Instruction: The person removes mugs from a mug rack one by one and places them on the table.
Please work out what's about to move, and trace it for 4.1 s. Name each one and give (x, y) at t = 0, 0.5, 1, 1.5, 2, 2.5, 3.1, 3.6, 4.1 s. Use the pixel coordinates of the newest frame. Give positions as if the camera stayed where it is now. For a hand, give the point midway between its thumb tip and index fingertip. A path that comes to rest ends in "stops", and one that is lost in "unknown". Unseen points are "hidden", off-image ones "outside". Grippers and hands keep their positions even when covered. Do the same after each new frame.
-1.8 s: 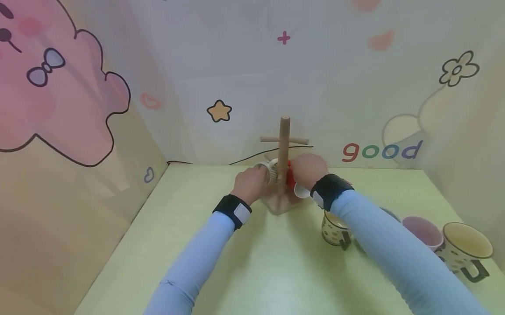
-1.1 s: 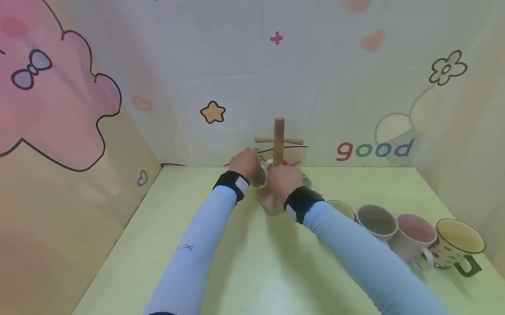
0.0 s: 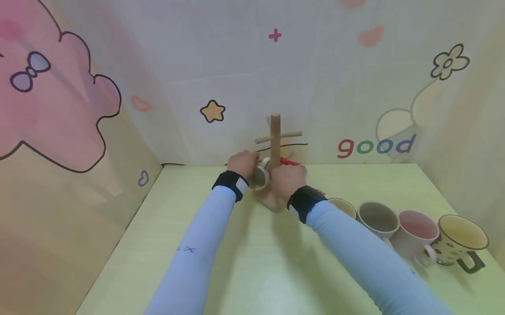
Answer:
white ribbed mug: (258, 177) (258, 180) (260, 183) (262, 184) (265, 185) (268, 187) (271, 189) stops
red mug: (289, 163) (282, 162) (277, 165) (275, 164) (274, 163) (268, 163) (263, 163) stops
left hand: (261, 161) (257, 165) (258, 168) (258, 170) (257, 173) (261, 176) (264, 181) stops
right hand: (271, 184) (281, 178) (290, 173) (291, 171) (291, 168) stops

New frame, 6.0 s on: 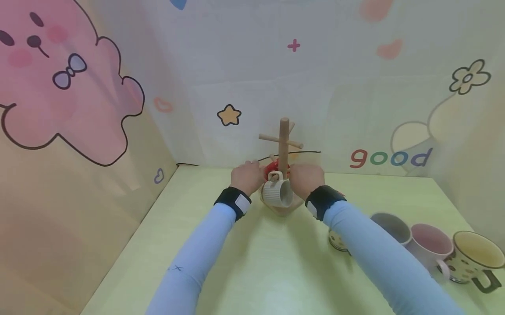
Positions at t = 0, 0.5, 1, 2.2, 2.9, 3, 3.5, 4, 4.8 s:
white ribbed mug: (277, 192) (273, 195) (272, 196) (282, 189) (283, 188) (282, 189) (282, 188) (282, 188) (287, 187)
red mug: (272, 169) (271, 170) (271, 170) (264, 176) stops
left hand: (264, 173) (267, 161) (272, 160) (262, 163) (261, 165) (261, 165) (261, 166) (264, 169) (275, 187)
right hand: (293, 177) (277, 182) (277, 184) (283, 181) (286, 179) (286, 179) (286, 179) (289, 182) (294, 217)

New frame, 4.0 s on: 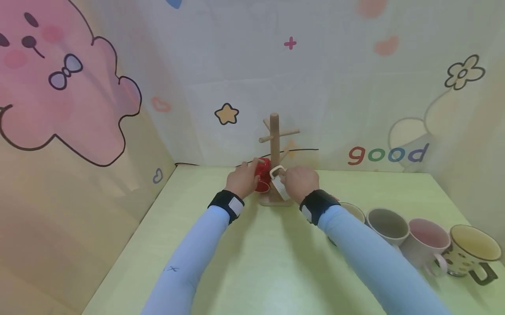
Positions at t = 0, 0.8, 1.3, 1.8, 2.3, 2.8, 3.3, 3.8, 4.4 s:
white ribbed mug: (281, 186) (285, 184) (286, 185) (288, 184) (288, 183) (287, 184) (287, 186) (292, 191) (283, 193)
left hand: (262, 168) (273, 185) (286, 190) (289, 189) (290, 187) (289, 187) (289, 188) (294, 192) (284, 194)
right hand: (287, 180) (293, 214) (298, 224) (300, 224) stops

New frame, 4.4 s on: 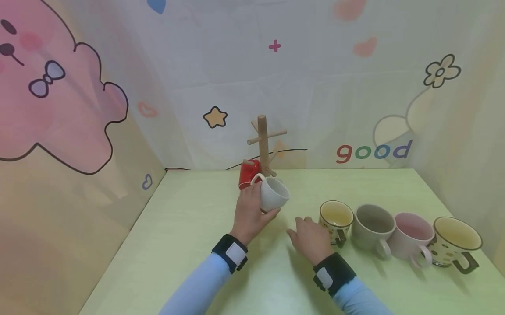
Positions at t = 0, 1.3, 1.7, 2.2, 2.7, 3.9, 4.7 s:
white ribbed mug: (273, 193) (276, 218) (275, 225) (266, 220) (268, 210) (290, 210) (299, 222)
left hand: (274, 194) (273, 208) (272, 210) (263, 202) (262, 195) (253, 193) (256, 197)
right hand: (294, 224) (286, 207) (285, 216) (282, 224) (284, 217) (298, 224) (304, 235)

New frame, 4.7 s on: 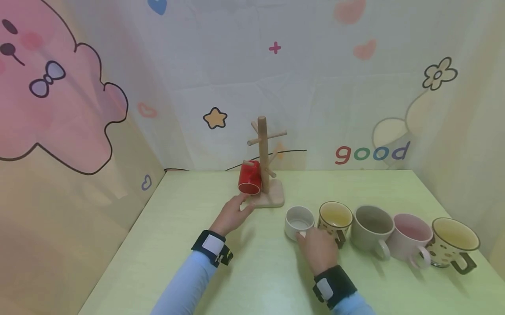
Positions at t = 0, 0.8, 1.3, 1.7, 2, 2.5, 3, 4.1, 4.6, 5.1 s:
left hand: (256, 197) (255, 197) (253, 195) (251, 191) (249, 186) (246, 176) (247, 168) (252, 163) (250, 165) (249, 169)
right hand: (303, 235) (300, 235) (301, 230) (300, 221) (298, 214) (295, 205) (285, 193) (275, 179) stops

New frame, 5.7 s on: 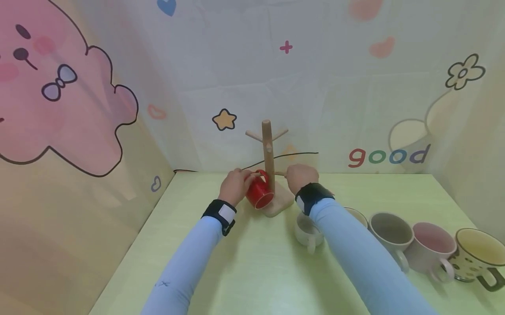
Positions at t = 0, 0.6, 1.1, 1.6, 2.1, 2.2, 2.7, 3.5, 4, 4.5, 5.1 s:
left hand: (258, 176) (259, 177) (258, 176) (255, 176) (243, 176) (242, 177) (246, 180) (250, 187) stops
right hand: (290, 177) (291, 177) (291, 177) (292, 177) (293, 184) (294, 186) (294, 193) (296, 196) (297, 196) stops

